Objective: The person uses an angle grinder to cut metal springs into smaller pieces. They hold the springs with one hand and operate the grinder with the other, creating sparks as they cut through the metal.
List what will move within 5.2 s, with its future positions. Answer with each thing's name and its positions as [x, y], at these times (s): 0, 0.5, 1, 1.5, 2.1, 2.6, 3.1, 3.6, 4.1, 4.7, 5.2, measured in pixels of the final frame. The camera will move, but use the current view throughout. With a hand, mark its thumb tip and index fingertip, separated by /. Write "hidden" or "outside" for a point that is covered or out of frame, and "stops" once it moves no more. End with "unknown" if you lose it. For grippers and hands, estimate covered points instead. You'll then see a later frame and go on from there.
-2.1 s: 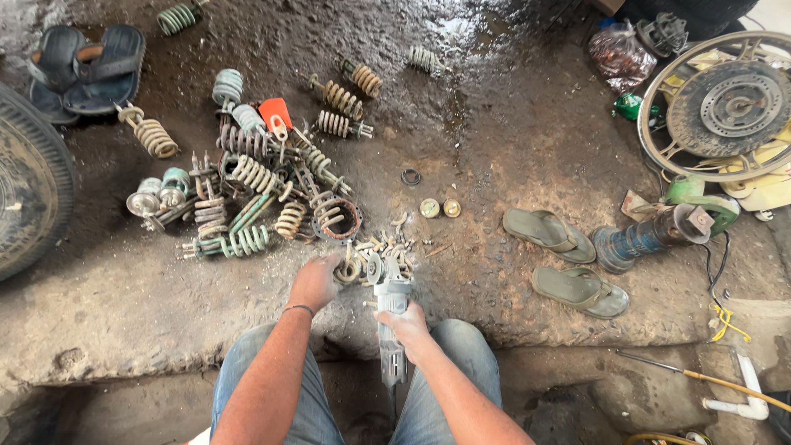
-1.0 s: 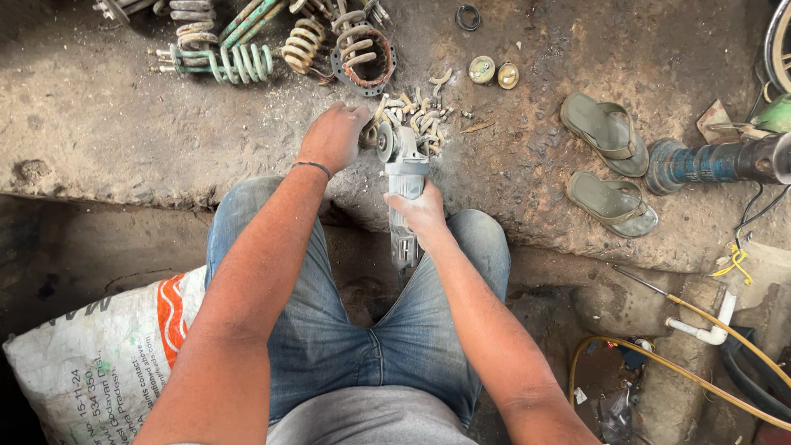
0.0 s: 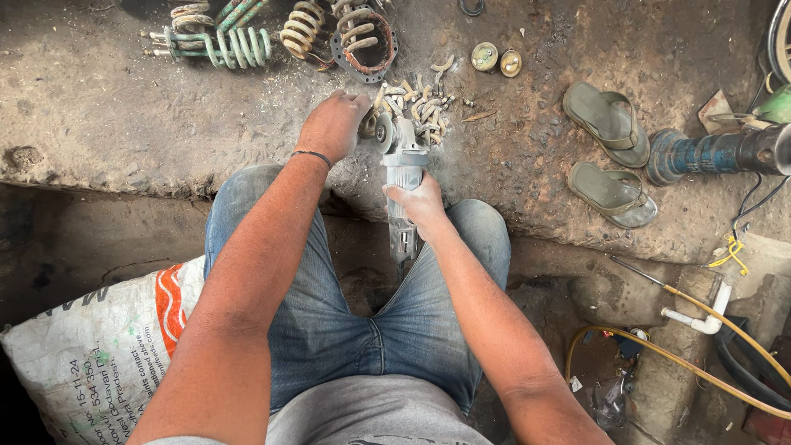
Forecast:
grey angle grinder: [404, 180] [404, 180] [403, 181] [402, 181] [409, 176] [405, 180] [402, 181] [401, 181] [416, 173] stops
beige metal coil with stem: [368, 124] [368, 123] [365, 124] [365, 123] [369, 119] [365, 118] [368, 121] [368, 122] [370, 120] [357, 131] [353, 117]
left hand: [349, 129]/[357, 119] [348, 128]/[357, 116] [348, 129]/[356, 116] [354, 135]/[355, 115] [341, 126]/[356, 107] [341, 125]/[356, 110] [346, 125]/[355, 113] [350, 127]/[357, 114] [350, 132]/[359, 110] [361, 144]/[339, 124] [356, 135]/[347, 115]
right hand: [385, 188]/[396, 174] [384, 189]/[397, 173] [382, 191]/[396, 174] [383, 191]/[397, 174] [392, 183]/[399, 172] [385, 188]/[397, 174] [383, 190]/[396, 174] [382, 190]/[395, 175] [399, 176]/[405, 169] stops

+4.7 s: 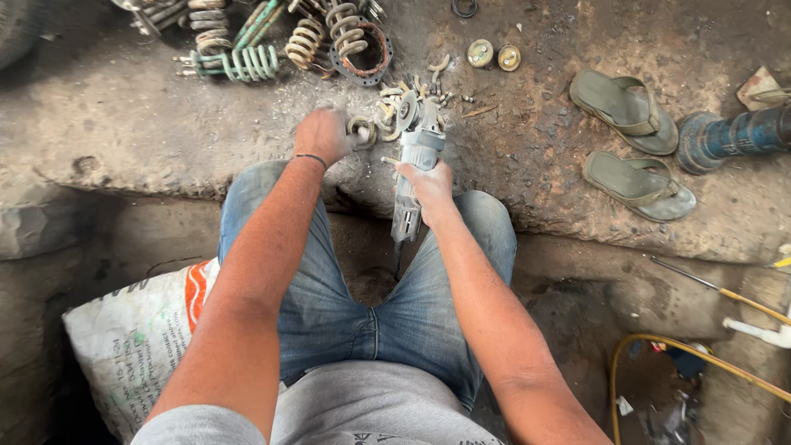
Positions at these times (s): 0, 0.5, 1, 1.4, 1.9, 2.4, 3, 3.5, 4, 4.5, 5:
grey angle grinder: [417, 162] [415, 163] [415, 164] [414, 160] [414, 160] [411, 161] [407, 163] [401, 165] stops
beige metal coil with stem: [360, 131] [356, 119] [368, 117] [366, 112] [362, 101] [362, 100] [363, 111] stops
left hand: [363, 143]/[343, 126] [358, 135]/[350, 118] [348, 122]/[352, 99] [368, 111]/[364, 100] [367, 129]/[342, 95] [354, 123]/[347, 90] [356, 124]/[357, 96] [351, 120]/[352, 106] stops
right hand: [399, 165]/[405, 160] [398, 168]/[403, 163] [395, 171]/[405, 163] [397, 167]/[405, 161] [395, 168]/[404, 160] [393, 168]/[404, 159] [388, 171]/[399, 161] [384, 175]/[395, 162] stops

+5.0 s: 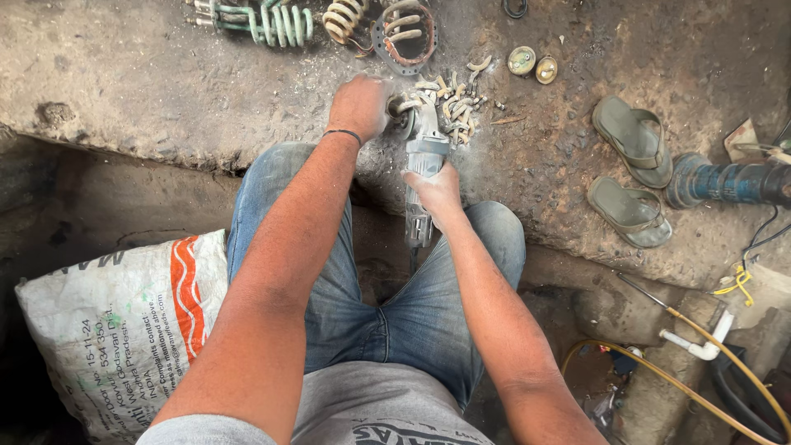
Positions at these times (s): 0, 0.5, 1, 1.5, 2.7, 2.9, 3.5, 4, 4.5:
grey angle grinder: [425, 167] [423, 167] [429, 164] [439, 161] [435, 162] [435, 160] stops
beige metal coil with stem: [399, 105] [392, 106] [396, 111] [400, 111] [398, 107] [397, 100] [387, 89] [382, 103] [393, 98]
left hand: [377, 106]/[386, 100] [379, 110]/[383, 100] [383, 118]/[383, 101] [383, 129]/[395, 91] [393, 98]/[383, 86] [391, 119]/[389, 87] [386, 99]/[377, 79] [387, 92]/[383, 70] [391, 94]/[383, 81]
right hand: [405, 175]/[418, 166] [404, 175]/[419, 163] [410, 172]/[422, 162] [419, 163]/[429, 158] stops

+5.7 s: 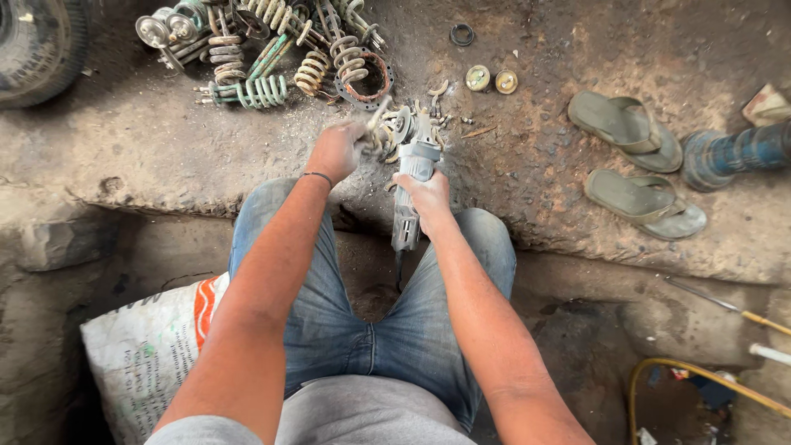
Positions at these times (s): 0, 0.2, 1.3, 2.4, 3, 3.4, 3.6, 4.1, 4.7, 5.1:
grey angle grinder: [415, 171] [413, 170] [413, 171] [402, 177] [403, 182] [401, 182] [401, 182] [402, 180] [414, 171] [424, 163]
beige metal coil with stem: [377, 133] [369, 143] [363, 133] [363, 133] [368, 137] [366, 135] [365, 136] [363, 132] [359, 126] [347, 75]
left hand: [359, 142]/[360, 137] [351, 148]/[357, 142] [362, 148]/[354, 138] [349, 145]/[356, 124] [349, 139]/[359, 126] [348, 140]/[359, 126] [348, 140]/[359, 126] [349, 141]/[359, 124] [347, 106]/[343, 103] [335, 87]/[334, 82]
right hand: [395, 176]/[403, 172] [395, 177]/[403, 172] [396, 175]/[404, 170] [386, 188]/[397, 175] [385, 192]/[396, 180] [385, 192]/[398, 178] [383, 191]/[398, 178] [384, 188]/[399, 176] [397, 173]/[406, 165] [408, 164]/[412, 162]

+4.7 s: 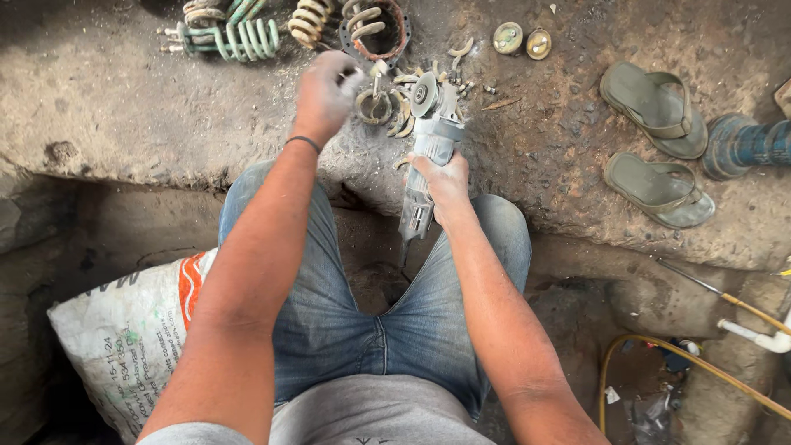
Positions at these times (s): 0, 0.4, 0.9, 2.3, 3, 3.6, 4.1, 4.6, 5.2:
grey angle grinder: [430, 155] [443, 147] [468, 132] [447, 142] [429, 161] [426, 159] stops
beige metal coil with stem: [372, 99] [367, 42] hidden [382, 93] [378, 103] [375, 96] [379, 102] stops
left hand: [359, 75]/[355, 71] [353, 56]/[351, 49] [334, 89]/[362, 62] [355, 121]/[369, 102] [358, 116]/[363, 109] [364, 116]/[365, 114] [359, 117]/[371, 112] stops
right hand: [412, 156]/[421, 147] [426, 147]/[429, 144] [447, 142]/[480, 137] [429, 153]/[442, 140] [411, 167]/[421, 154] stops

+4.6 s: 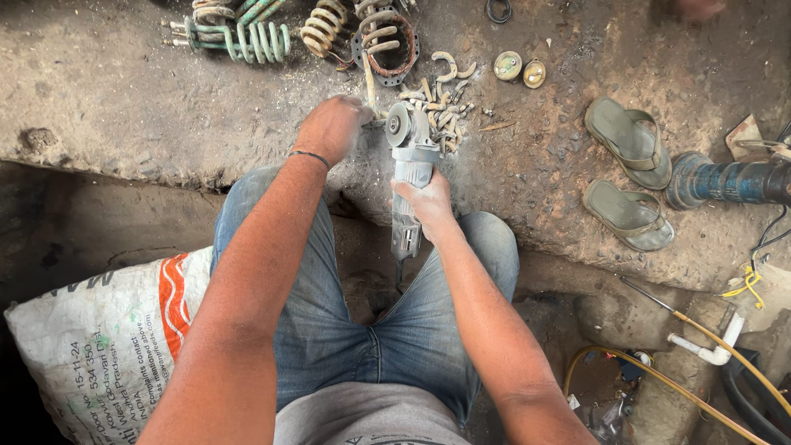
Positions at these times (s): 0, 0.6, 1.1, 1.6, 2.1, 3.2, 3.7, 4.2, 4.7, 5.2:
grey angle grinder: [412, 176] [411, 176] [412, 177] [423, 170] [429, 167] [415, 172] stops
left hand: [352, 124]/[365, 121] [356, 125]/[365, 123] [354, 122]/[363, 123] [371, 125]/[369, 115] [352, 130]/[374, 110] [357, 124]/[369, 122] stops
right hand: [396, 183]/[405, 169] [394, 184]/[404, 169] [392, 185]/[402, 171] [406, 175]/[415, 165] [410, 174]/[420, 163] [397, 182]/[409, 168] [396, 183]/[409, 169] stops

